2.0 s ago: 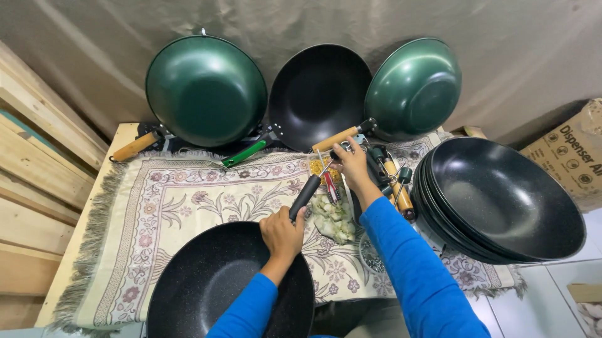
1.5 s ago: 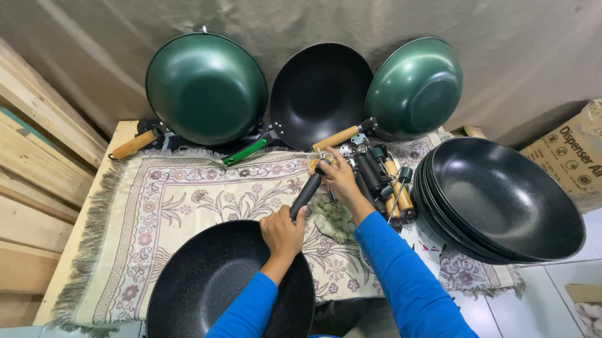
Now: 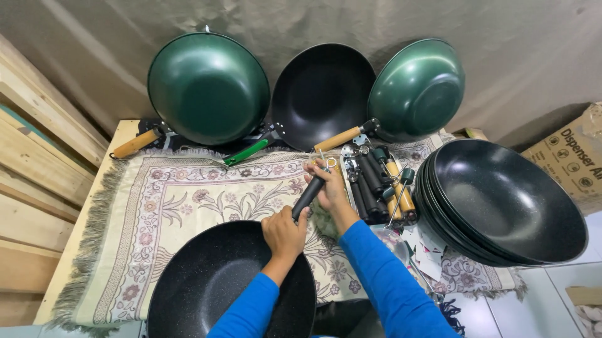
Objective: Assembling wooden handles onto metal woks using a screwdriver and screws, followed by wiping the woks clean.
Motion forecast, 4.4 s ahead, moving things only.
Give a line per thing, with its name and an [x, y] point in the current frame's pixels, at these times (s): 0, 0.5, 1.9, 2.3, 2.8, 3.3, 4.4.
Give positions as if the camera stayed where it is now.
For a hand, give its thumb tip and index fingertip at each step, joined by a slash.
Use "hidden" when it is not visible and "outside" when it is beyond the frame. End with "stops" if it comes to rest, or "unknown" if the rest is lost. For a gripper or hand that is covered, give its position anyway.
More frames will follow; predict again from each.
right hand: [315, 165]/[318, 159] [352, 159]/[323, 149] [329, 157]/[328, 155] [328, 158]/[327, 157] [323, 160]/[326, 159] [321, 160]/[327, 160] [326, 156]/[328, 159]

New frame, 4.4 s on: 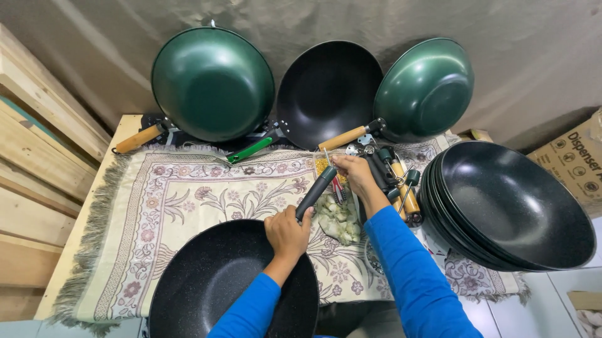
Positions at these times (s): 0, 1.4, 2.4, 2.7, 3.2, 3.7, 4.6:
right hand: [332, 156]/[333, 159] [350, 158]/[329, 150] [333, 157]/[331, 155] [332, 159]/[331, 156] [333, 159]/[328, 153] [348, 160]/[333, 155] [334, 157]/[341, 171]

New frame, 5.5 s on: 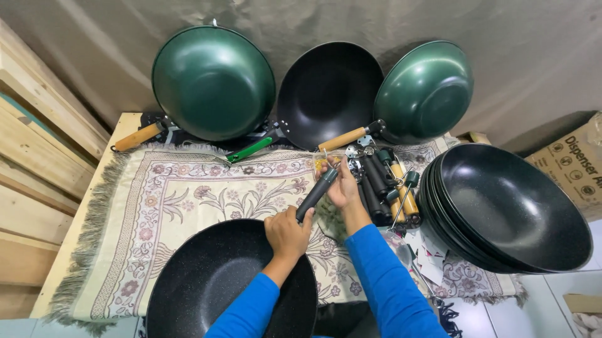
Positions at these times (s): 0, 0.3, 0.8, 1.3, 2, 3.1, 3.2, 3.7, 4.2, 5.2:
right hand: [347, 155]/[329, 155] [341, 156]/[333, 162] [333, 162]/[337, 171] [346, 162]/[332, 156] [348, 161]/[333, 161] [345, 152]/[338, 170] [349, 157]/[336, 170] [342, 158]/[333, 163] [333, 163]/[340, 173] [332, 161]/[338, 172]

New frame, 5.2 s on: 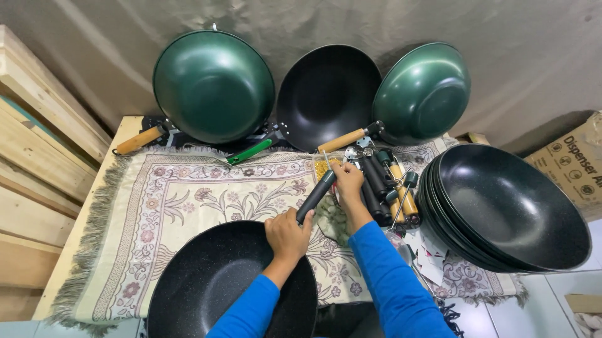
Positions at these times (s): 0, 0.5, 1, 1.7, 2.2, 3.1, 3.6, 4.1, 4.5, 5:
right hand: [332, 163]/[338, 174] [346, 162]/[330, 162] [335, 158]/[336, 170] [344, 166]/[326, 161] [337, 166]/[339, 171] [341, 165]/[335, 168] [329, 166]/[340, 173] [346, 161]/[330, 160] [341, 161]/[333, 166] [328, 162]/[336, 173]

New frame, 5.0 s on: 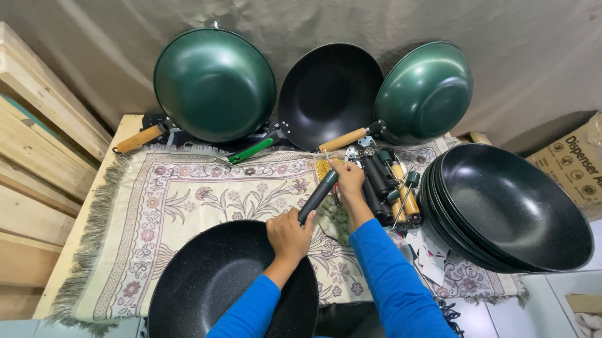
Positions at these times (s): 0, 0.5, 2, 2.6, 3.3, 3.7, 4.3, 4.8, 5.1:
left hand: [314, 211]/[300, 219] [314, 212]/[300, 218] [321, 208]/[307, 206] stops
right hand: [329, 161]/[338, 173] [348, 163]/[329, 160] [341, 160]/[329, 165] [333, 160]/[334, 169] [335, 159]/[321, 162] [334, 161]/[323, 167] [345, 164]/[333, 163] [354, 166]/[339, 167] [354, 165]/[342, 168]

